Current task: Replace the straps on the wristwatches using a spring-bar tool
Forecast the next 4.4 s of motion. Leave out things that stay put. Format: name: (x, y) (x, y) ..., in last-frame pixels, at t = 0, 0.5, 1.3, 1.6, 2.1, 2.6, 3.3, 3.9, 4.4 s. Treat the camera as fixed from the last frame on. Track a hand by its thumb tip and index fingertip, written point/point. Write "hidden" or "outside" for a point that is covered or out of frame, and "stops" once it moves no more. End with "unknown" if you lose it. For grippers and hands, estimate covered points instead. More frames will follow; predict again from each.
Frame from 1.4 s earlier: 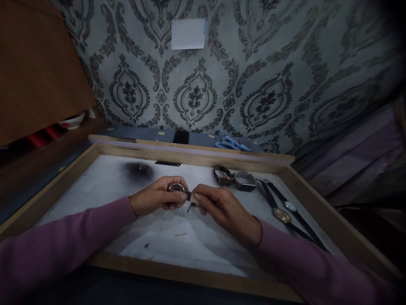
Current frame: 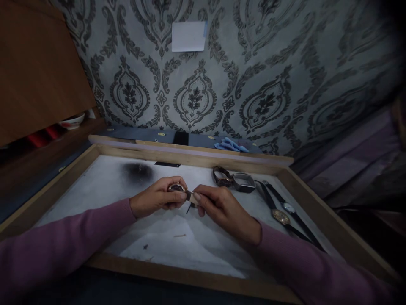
round metal watch case: (177, 189) (176, 188) (177, 192) (177, 192) (177, 192) (178, 191) (175, 198) (169, 195) (170, 195)
brown leather watch strap: (192, 197) (192, 197) (192, 202) (192, 202) (192, 201) (192, 198) (190, 201) (184, 217) (182, 220)
left hand: (190, 196)/(184, 194) (191, 194)/(183, 195) (191, 199)/(184, 199) (191, 199)/(184, 200) (191, 200)/(185, 198) (191, 198)/(184, 196) (185, 206)/(181, 201) (173, 202)/(174, 199) (171, 200)/(172, 194)
right hand: (193, 195)/(198, 211) (193, 195)/(198, 212) (192, 197)/(203, 213) (194, 200)/(202, 213) (192, 198)/(199, 213) (194, 196)/(200, 211) (190, 198)/(199, 213) (187, 212)/(189, 223) (185, 216)/(187, 221)

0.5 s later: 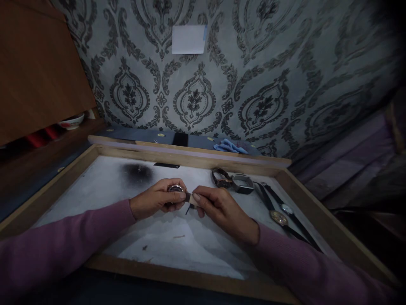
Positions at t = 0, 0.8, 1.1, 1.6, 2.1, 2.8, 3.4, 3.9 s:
round metal watch case: (176, 189) (177, 193) (177, 193) (177, 192) (177, 191) (174, 199) (169, 196) (169, 196)
brown leather watch strap: (191, 198) (191, 203) (191, 203) (191, 202) (192, 199) (189, 202) (183, 217) (181, 221)
left hand: (190, 194)/(182, 196) (190, 200)/(183, 199) (191, 200)/(183, 201) (190, 200)/(184, 198) (190, 199)/(183, 196) (184, 207)/(180, 202) (172, 203)/(173, 199) (171, 201)/(172, 195)
right hand: (192, 195)/(197, 213) (191, 198)/(202, 214) (193, 201)/(201, 213) (191, 199)/(199, 214) (193, 196)/(199, 212) (189, 198)/(198, 214) (186, 213)/(189, 224) (184, 217)/(186, 222)

